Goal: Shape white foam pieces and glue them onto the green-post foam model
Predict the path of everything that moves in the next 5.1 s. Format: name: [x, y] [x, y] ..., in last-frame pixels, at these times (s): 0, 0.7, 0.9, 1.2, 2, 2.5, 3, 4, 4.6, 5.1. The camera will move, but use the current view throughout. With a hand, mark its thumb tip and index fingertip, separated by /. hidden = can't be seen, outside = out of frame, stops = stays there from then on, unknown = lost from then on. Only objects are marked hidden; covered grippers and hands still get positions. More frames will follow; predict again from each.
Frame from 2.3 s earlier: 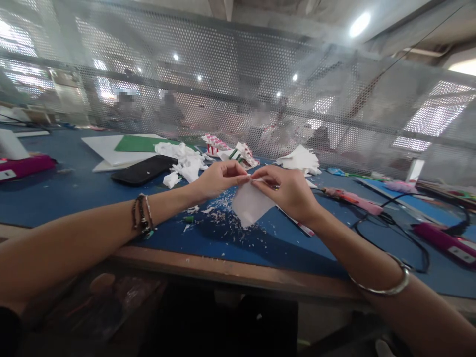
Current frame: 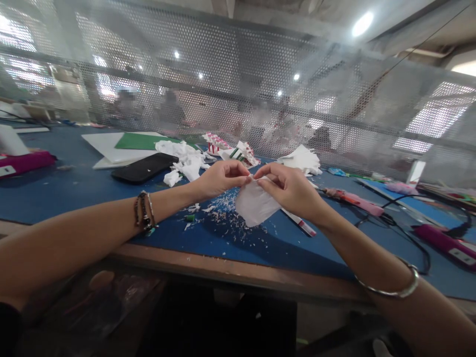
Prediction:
right hand: [260, 182]/[256, 183] [258, 180]/[255, 183] [258, 181]/[256, 183] [256, 184]/[254, 183] [254, 181]/[254, 175] [258, 176]/[255, 173] [256, 180]/[253, 178] [259, 182]/[256, 183] [257, 185]/[255, 186] [254, 179]/[254, 176]

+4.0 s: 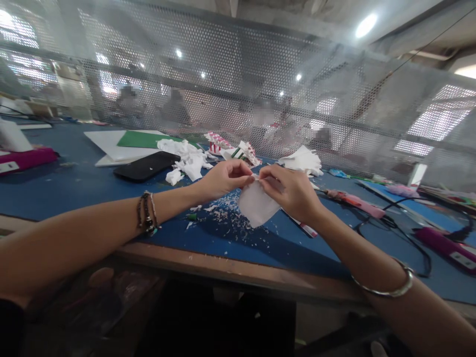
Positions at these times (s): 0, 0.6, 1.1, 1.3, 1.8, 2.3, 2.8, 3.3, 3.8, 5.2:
thin white foam piece: [257, 204] [256, 206] [258, 201] [256, 203] [258, 205] [259, 205] [256, 204] [255, 197] [254, 196] [256, 193]
left hand: [255, 181]/[250, 178] [255, 182]/[251, 183] [255, 179]/[254, 177] [255, 181]/[253, 179] [255, 183]/[254, 184] [256, 184]/[259, 183] [259, 185]/[258, 185] [258, 176]/[260, 176] [258, 173]/[262, 170] [262, 179]/[270, 172]
right hand: [262, 182]/[258, 183] [259, 185]/[257, 186] [257, 179]/[257, 176] [257, 181]/[255, 179] [259, 180]/[257, 183] [258, 180]/[260, 183] [257, 180]/[259, 184] [259, 176]/[262, 177] [263, 173]/[264, 176] [266, 174]/[269, 176]

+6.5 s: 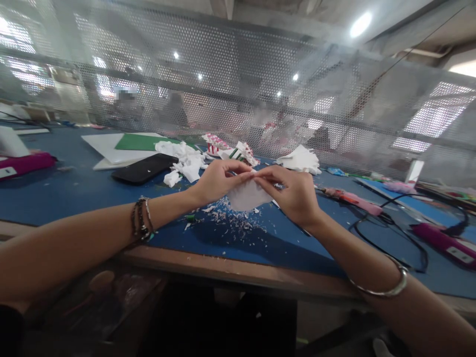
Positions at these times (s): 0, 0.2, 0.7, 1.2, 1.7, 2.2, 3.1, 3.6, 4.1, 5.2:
thin white foam piece: [248, 194] [251, 193] [249, 194] [248, 196] [248, 197] [250, 200] [250, 188] stops
left hand: [253, 176]/[255, 177] [253, 176]/[255, 178] [253, 175]/[255, 176] [253, 178]/[255, 180] [252, 179]/[256, 181] [258, 187]/[262, 181] [253, 176]/[258, 172] [255, 171]/[257, 164] [252, 174]/[253, 174] [255, 176]/[253, 177]
right hand: [257, 181]/[253, 180] [260, 175]/[259, 178] [258, 181]/[254, 177] [258, 180]/[256, 180] [256, 179]/[257, 180] [254, 177]/[261, 181] [257, 173]/[263, 176] [256, 175]/[262, 175] [255, 179]/[262, 179] [272, 163]/[273, 164]

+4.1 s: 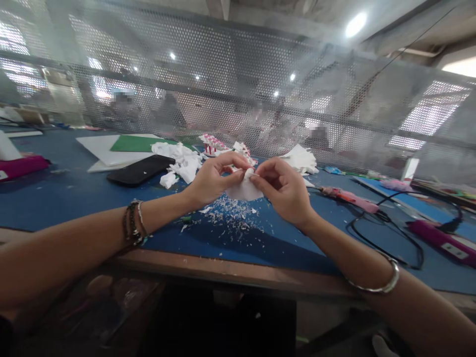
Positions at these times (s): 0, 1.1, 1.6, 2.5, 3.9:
thin white foam piece: [246, 186] [250, 188] [242, 196] [243, 193] [247, 198]
right hand: [251, 180]/[258, 179] [268, 163]/[269, 164] [250, 183]/[251, 182] [251, 185]/[246, 178] [250, 181]/[255, 182]

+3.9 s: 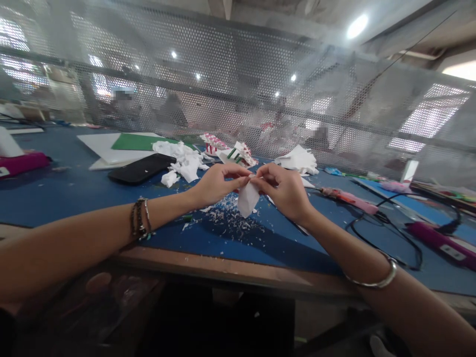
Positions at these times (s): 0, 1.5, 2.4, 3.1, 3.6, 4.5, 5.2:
thin white foam piece: [248, 197] [243, 193] [249, 182] [250, 180] [252, 177] [249, 182] [247, 182]
left hand: [250, 181]/[254, 181] [253, 183]/[253, 183] [251, 174]/[254, 174] [253, 170]/[249, 174] [256, 180]/[260, 173] [255, 176]/[257, 175] [252, 176]/[255, 175]

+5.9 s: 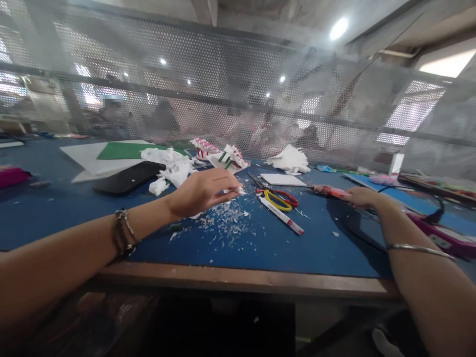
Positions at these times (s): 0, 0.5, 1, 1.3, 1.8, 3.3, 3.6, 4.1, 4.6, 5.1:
thin white foam piece: [240, 190] [236, 179] [237, 181] [237, 182] [238, 183] [242, 184] [241, 185] [246, 191] stops
pink hot glue gun: [338, 193] [308, 147] [278, 157] [277, 158] [278, 157] [346, 198] stops
left hand: [238, 195]/[239, 194] [234, 184]/[235, 182] [235, 185]/[234, 182] [236, 186]/[234, 182] [236, 187]/[235, 182] [239, 189]/[241, 188] [239, 183]/[238, 182] [245, 189]/[247, 187] [245, 189]/[249, 189] [244, 192]/[252, 191]
right hand: [334, 193]/[349, 204] [305, 164]/[326, 166] [280, 176]/[286, 163] [281, 176]/[285, 162] [283, 175]/[285, 162] [336, 169]/[346, 180] [263, 185]/[277, 177] [244, 192]/[250, 183] [248, 189]/[250, 185] [250, 193]/[251, 188]

